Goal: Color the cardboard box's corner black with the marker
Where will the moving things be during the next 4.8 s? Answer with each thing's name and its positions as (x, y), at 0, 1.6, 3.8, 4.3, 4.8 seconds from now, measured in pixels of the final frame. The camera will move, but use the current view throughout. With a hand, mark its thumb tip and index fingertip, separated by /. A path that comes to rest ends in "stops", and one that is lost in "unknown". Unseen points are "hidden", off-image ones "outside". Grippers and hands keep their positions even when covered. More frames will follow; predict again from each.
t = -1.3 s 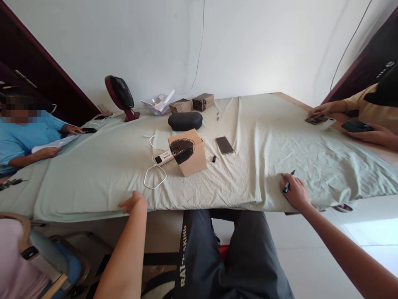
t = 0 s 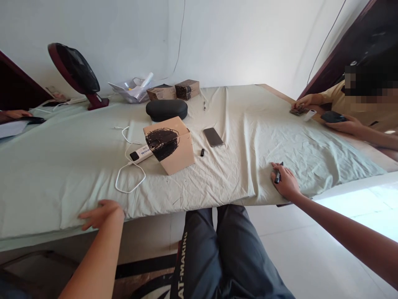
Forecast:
cardboard box with a black-colored corner: (170, 145) (170, 145) (183, 135) stops
black marker: (278, 174) (279, 173) (220, 119) (204, 131) (205, 116)
left hand: (105, 204)/(81, 217) (105, 202)/(84, 213) (179, 147)/(162, 127) (184, 148)/(164, 131) (190, 151)/(167, 133)
right hand: (272, 174)/(271, 171) (272, 173)/(273, 171) (218, 110)/(208, 106) (187, 123)/(188, 126) (190, 118)/(190, 122)

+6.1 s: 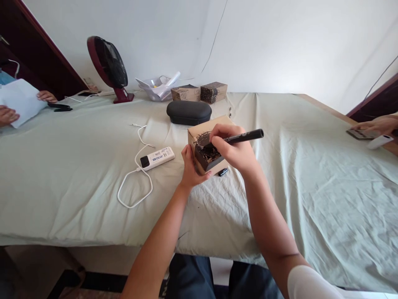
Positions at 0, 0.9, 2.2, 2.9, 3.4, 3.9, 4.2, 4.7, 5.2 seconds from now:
cardboard box with a black-colored corner: (209, 146) (193, 138) (202, 141) (199, 142) (202, 139) (198, 141) (195, 142) (199, 146) (201, 146)
black marker: (235, 139) (209, 160) (239, 136) (229, 154) (218, 162) (212, 163) (224, 158) (228, 144) (258, 130)
left hand: (213, 174)/(188, 145) (202, 159)/(175, 144) (207, 167)/(182, 146) (205, 164)/(180, 143) (206, 161)/(181, 142) unknown
right hand: (212, 140)/(214, 147) (201, 158)/(206, 160) (220, 138)/(230, 139) (212, 155)/(220, 154) (207, 159)/(212, 158) (208, 160)/(209, 158) (207, 155)/(214, 155) (212, 141)/(220, 142) (240, 113)/(235, 112)

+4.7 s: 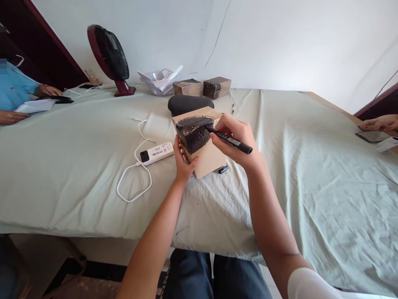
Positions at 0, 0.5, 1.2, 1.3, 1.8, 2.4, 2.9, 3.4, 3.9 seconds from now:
cardboard box with a black-colored corner: (200, 141) (202, 141) (202, 137) (204, 137) (213, 138) stops
black marker: (230, 140) (263, 125) (232, 168) (236, 167) (238, 178) (232, 193) (231, 192) (229, 185) (239, 182)
black marker cap: (223, 169) (223, 169) (223, 167) (226, 164) (224, 168) (212, 166) (211, 163) (216, 166) (223, 166)
left hand: (199, 159)/(178, 135) (196, 158)/(178, 136) (192, 153)/(184, 134) (193, 153)/(186, 134) (212, 179)/(206, 161) (213, 168)/(212, 163) (207, 165)/(212, 158) (215, 168)/(220, 163) (208, 167)/(214, 157)
right hand: (214, 137)/(222, 138) (244, 107)/(239, 106) (230, 171)/(224, 164) (230, 168)/(228, 160) (225, 173)/(231, 170) (221, 192)/(215, 177) (220, 185)/(213, 175) (218, 180)/(217, 167) (228, 174)/(225, 170)

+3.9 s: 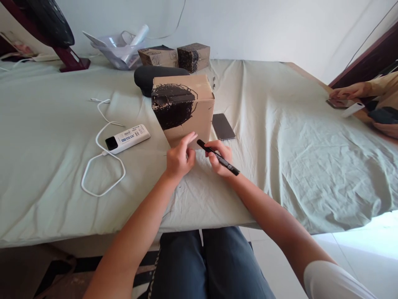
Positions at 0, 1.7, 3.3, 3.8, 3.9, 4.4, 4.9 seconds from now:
black marker: (220, 159) hidden hidden (217, 148) stops
black marker cap: (201, 144) hidden hidden hidden hidden hidden (209, 129)
smartphone: (223, 126) (229, 128) (196, 150) (188, 161) (188, 161) (222, 132) (230, 134)
right hand: (209, 152)/(205, 148) (242, 121)/(220, 121) (202, 166)/(185, 153) (207, 153)/(178, 161) (205, 151)/(178, 162) (233, 124)/(206, 133) (230, 134)/(234, 130)

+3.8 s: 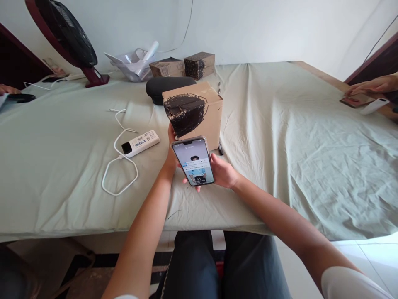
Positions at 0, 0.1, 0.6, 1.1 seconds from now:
smartphone: (193, 162) (194, 163) (226, 134) (235, 136)
right hand: (211, 154)/(185, 162) (209, 152)/(185, 163) (236, 126)/(211, 136) (235, 136)/(240, 132)

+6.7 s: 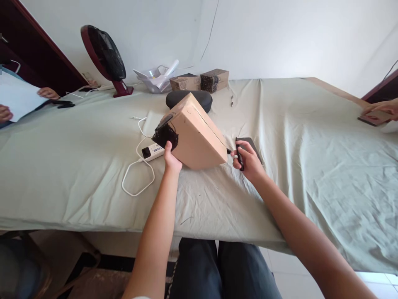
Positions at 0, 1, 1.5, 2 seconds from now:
cardboard box with a black-colored corner: (192, 135) (195, 137) (194, 138) (211, 138)
black marker: (239, 154) (227, 145) (238, 148) (245, 151)
left hand: (166, 140)/(177, 133) (181, 143)/(178, 132) (177, 144)/(178, 135) (204, 161)/(182, 130)
right hand: (236, 149)/(237, 146) (223, 151)/(222, 144) (224, 152)/(232, 144) (238, 144)/(238, 143)

